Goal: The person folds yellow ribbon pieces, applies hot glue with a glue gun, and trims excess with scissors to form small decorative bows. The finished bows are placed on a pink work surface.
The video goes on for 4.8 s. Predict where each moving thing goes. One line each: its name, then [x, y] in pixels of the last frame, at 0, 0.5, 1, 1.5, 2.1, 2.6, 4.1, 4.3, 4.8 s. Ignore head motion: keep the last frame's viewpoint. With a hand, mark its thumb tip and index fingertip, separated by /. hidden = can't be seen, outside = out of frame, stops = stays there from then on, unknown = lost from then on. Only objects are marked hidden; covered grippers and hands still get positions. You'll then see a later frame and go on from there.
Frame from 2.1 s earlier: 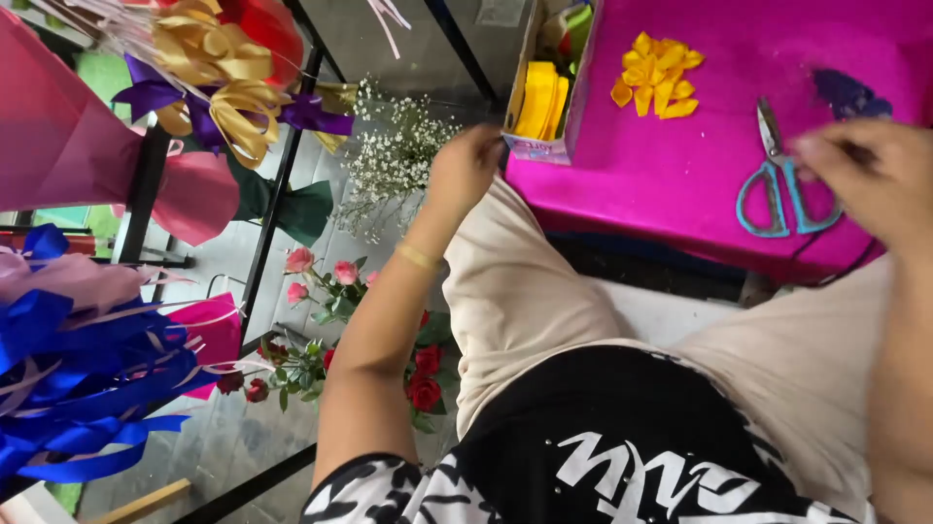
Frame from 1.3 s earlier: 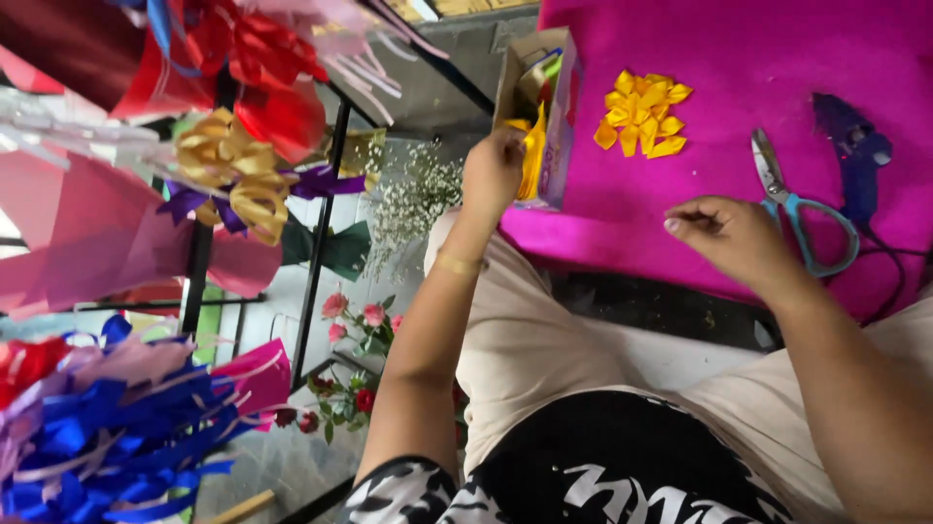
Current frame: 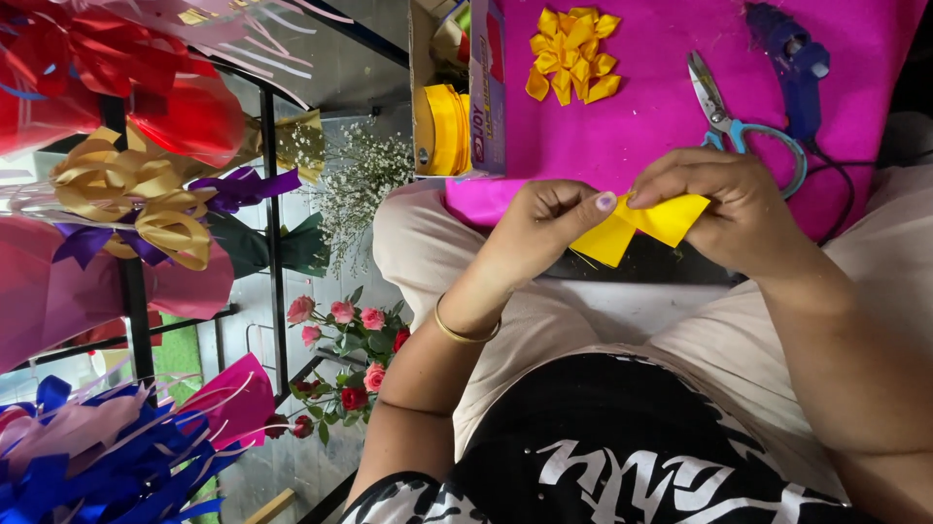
yellow ribbon piece: [636, 218] [624, 203] [636, 204] [636, 206] [637, 225] [624, 211] [631, 193] [633, 199] [630, 233]
left hand: [614, 202]/[600, 231] [598, 199]/[609, 193] [613, 207]/[625, 203] [612, 204]/[623, 205] [618, 206]/[631, 197] [610, 204]/[622, 190] [603, 207]/[607, 213] [609, 222]/[612, 204] [603, 243]/[618, 238]
right hand: [644, 214]/[635, 204] [666, 256]/[626, 165] [637, 200]/[639, 190] [644, 193]/[644, 179] [650, 198]/[631, 192] [650, 240]/[638, 172] [640, 225]/[637, 215] [643, 213]/[650, 227] [647, 245]/[652, 231]

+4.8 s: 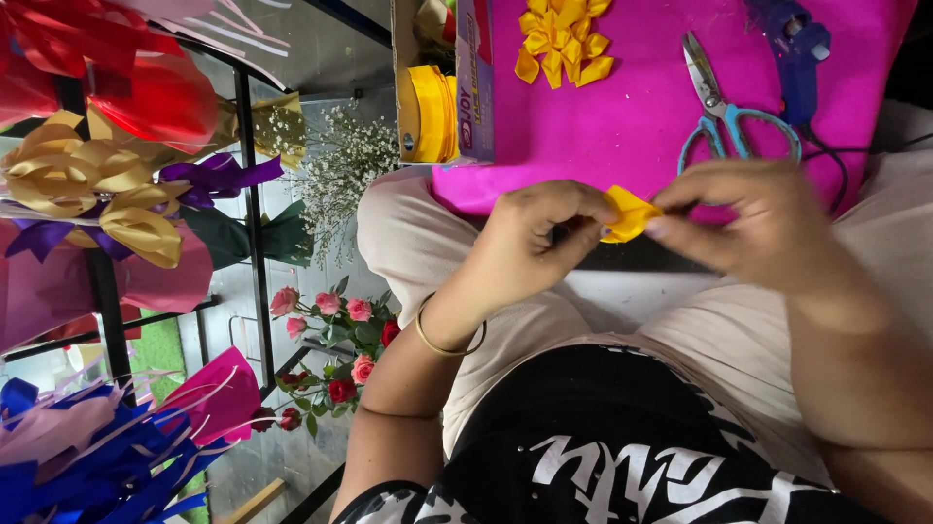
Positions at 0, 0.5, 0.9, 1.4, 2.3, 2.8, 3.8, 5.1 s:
yellow ribbon piece: [628, 214] [630, 225] [601, 201] [601, 198] [594, 192] [584, 190] [604, 211] [638, 236]
dark blue hot glue gun: [795, 44] [788, 31] [804, 142] [758, 234] [760, 232] [765, 227] [801, 12] [783, 29]
left hand: [601, 225]/[617, 219] [600, 238]/[609, 231] [572, 215]/[581, 208] [574, 213]/[585, 206] [566, 211]/[576, 203] [548, 212]/[563, 207] [588, 226]/[562, 179] [632, 243]/[633, 217]
right hand: [646, 227]/[650, 212] [747, 60]/[813, 43] [790, 192]/[821, 127] [728, 258]/[759, 214] [724, 251]/[763, 218] [729, 243]/[765, 213] [747, 38]/outside [657, 220]/[664, 228]

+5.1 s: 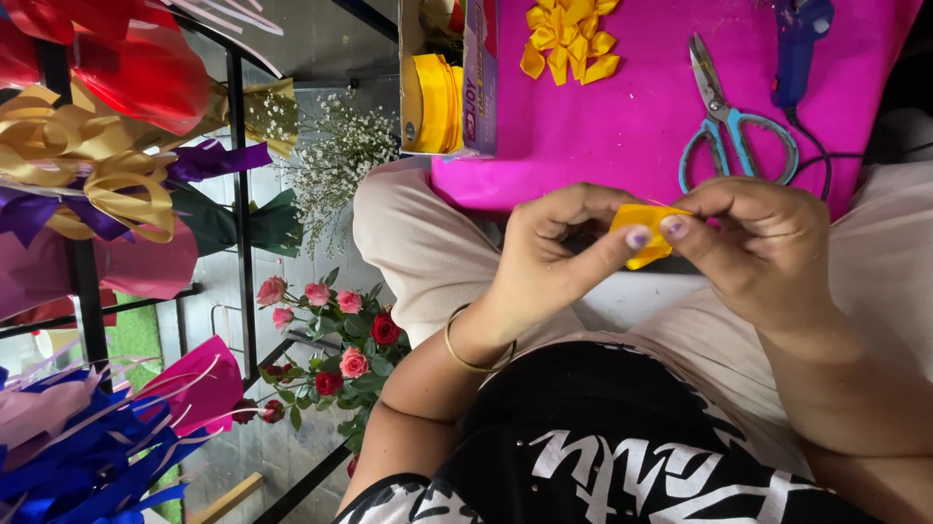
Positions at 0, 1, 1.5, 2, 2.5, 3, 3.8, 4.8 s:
yellow ribbon piece: [646, 233] [649, 225] [659, 217] [642, 256] [634, 231] [602, 203] [539, 172] [541, 174]
dark blue hot glue gun: [799, 32] [799, 32] [799, 32] [799, 32] [799, 32] [799, 32] [722, 204] [743, 202]
left hand: [642, 239]/[643, 214] [547, 175]/[578, 171] [455, 176]/[415, 115] [606, 254]/[622, 233] [627, 244]/[631, 222] [593, 204]/[597, 196] [532, 173]/[535, 169] [533, 175]/[535, 172]
right hand: [664, 219]/[670, 227] [670, 220]/[675, 210] [692, 214]/[699, 198] [684, 240]/[672, 247] [659, 217]/[672, 171] [794, 29]/outside [698, 233]/[726, 211] [720, 230]/[741, 207]

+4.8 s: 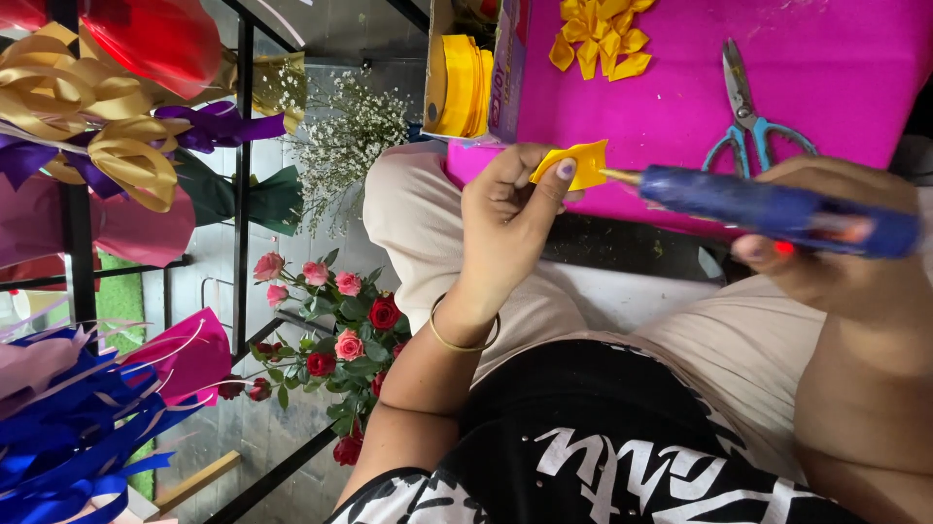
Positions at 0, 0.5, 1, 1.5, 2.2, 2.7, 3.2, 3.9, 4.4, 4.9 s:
yellow ribbon piece: [574, 166] [608, 186] [619, 195] [651, 218] [656, 227] [633, 210] [589, 179] [580, 169] [585, 171] [573, 165]
dark blue hot glue gun: [773, 210] [887, 29] [848, 48] [848, 48] [848, 48] [848, 48] [839, 49] [757, 203] [758, 204] [913, 29]
left hand: [566, 165]/[567, 163] [598, 187]/[594, 180] [615, 198]/[608, 188] [647, 227]/[644, 218] [664, 243]/[655, 226] [638, 218]/[626, 208] [594, 186]/[582, 180] [587, 175]/[576, 172] [591, 178]/[583, 175] [577, 172]/[572, 161]
right hand: [743, 237]/[764, 216] [842, 45]/[857, 42] [735, 180]/[785, 161] [691, 235]/[697, 221] [690, 231]/[746, 198] [862, 103]/[928, 38] [802, 85]/[805, 76] [725, 235]/[755, 216] [721, 231]/[762, 217] [887, 44]/[901, 35]

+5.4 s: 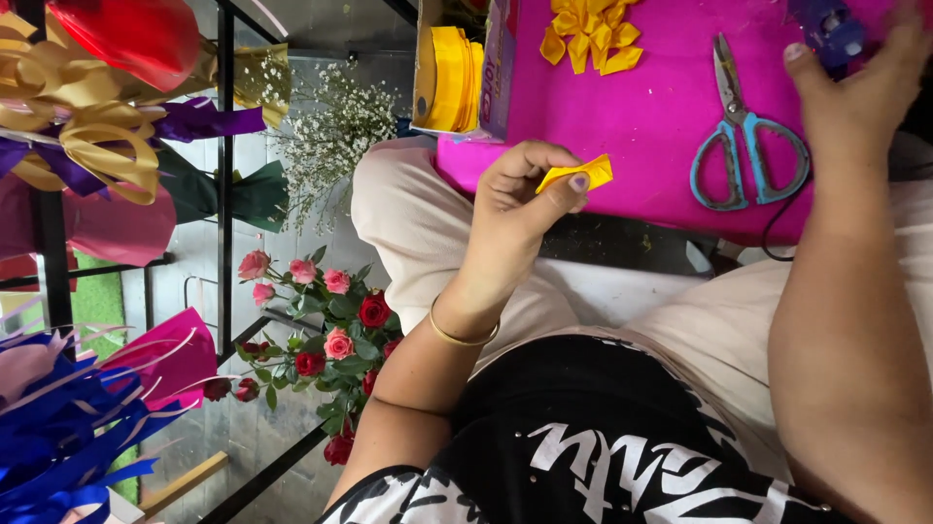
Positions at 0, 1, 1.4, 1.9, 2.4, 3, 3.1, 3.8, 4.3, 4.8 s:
yellow ribbon piece: [579, 175] [624, 218] [628, 219] [640, 225] [635, 223] [632, 231] [628, 232] [619, 226] [579, 189] [558, 195]
scissors with light blue handles: [738, 118] [738, 118] [738, 118] [738, 118] [738, 118] [738, 118] [738, 118] [738, 118] [738, 118] [684, 117]
left hand: [583, 181]/[574, 172] [634, 220]/[632, 208] [639, 218]/[640, 209] [636, 220]/[644, 191] [616, 218]/[625, 206] [616, 224]/[631, 219] [610, 226]/[624, 226] [618, 237]/[626, 236] [595, 194]/[597, 182] [576, 192]/[580, 189]
right hand: [798, 51]/[896, 3] [648, 230]/[653, 219] [655, 236]/[656, 213] [651, 223]/[654, 228] [659, 220]/[662, 230] [651, 226]/[657, 233] [649, 227]/[654, 235] [663, 226]/[643, 222] [714, 166]/[769, 169] [698, 154]/[704, 142]

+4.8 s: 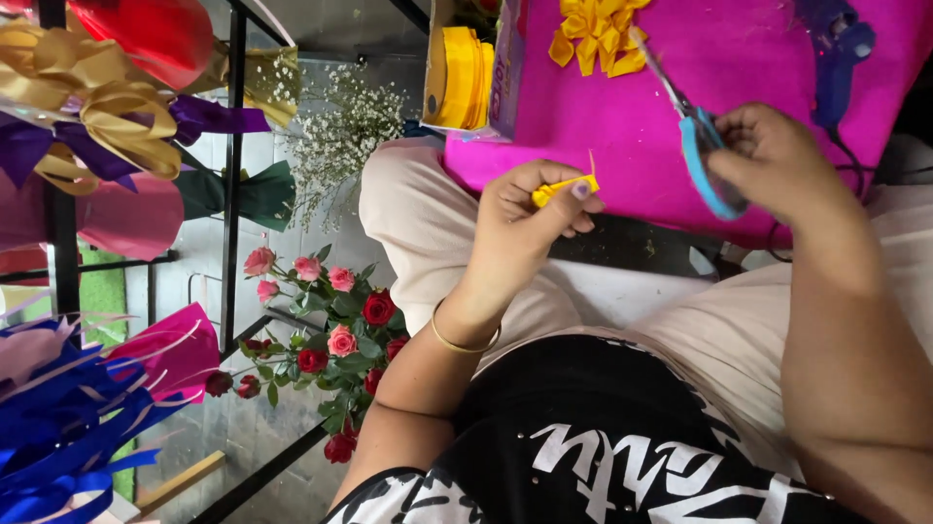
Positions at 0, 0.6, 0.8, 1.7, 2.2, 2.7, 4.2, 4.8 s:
yellow ribbon piece: [566, 189] [560, 190] [562, 190] [563, 163] [623, 200] [633, 176] [585, 74] [585, 74]
scissors with light blue handles: [690, 116] [641, 219] [639, 217] [723, 150] stops
yellow ribbon piece: hidden hidden hidden hidden hidden hidden [464, 57] [624, 230]
left hand: [583, 187]/[588, 184] [584, 184]/[587, 188] [585, 185]/[588, 187] [560, 168]/[575, 147] [634, 204]/[634, 159] [599, 171]/[604, 168] [460, 90]/[463, 76] [633, 213]/[644, 197]
right hand: [703, 155]/[708, 144] [655, 293]/[629, 227] [654, 291]/[633, 228] [727, 169]/[753, 145] [648, 204]/[654, 209] [669, 179]/[660, 167] outside/[910, 118] [633, 222]/[636, 193]

